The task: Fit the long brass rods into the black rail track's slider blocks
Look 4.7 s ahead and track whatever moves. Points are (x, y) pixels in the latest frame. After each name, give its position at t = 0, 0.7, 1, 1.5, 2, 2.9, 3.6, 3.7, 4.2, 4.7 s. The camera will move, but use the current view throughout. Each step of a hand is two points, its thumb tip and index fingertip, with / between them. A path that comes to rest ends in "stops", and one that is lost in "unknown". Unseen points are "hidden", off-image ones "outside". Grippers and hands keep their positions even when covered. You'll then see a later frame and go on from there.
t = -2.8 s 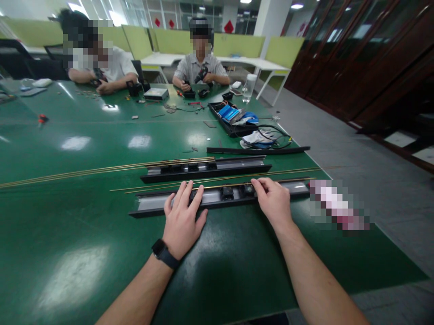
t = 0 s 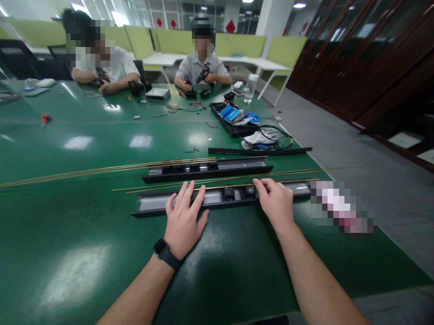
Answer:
black rail track with slider blocks: (224, 197) (224, 197) (224, 197) (224, 197) (224, 197) (226, 197) (210, 200) stops
long brass rod: (226, 187) (226, 187) (226, 187) (226, 187) (227, 186) (227, 187) (217, 188) stops
left hand: (204, 208)/(205, 188) (204, 208)/(205, 188) (204, 208)/(206, 187) (204, 208)/(205, 187) (210, 205)/(206, 187) (215, 201)/(212, 184) (198, 204)/(195, 187) stops
right hand: (256, 179)/(257, 186) (256, 180)/(256, 186) (256, 179)/(256, 185) (255, 179)/(256, 186) (255, 179)/(255, 185) (255, 180)/(255, 185) (241, 184)/(240, 188) (241, 184)/(241, 189) stops

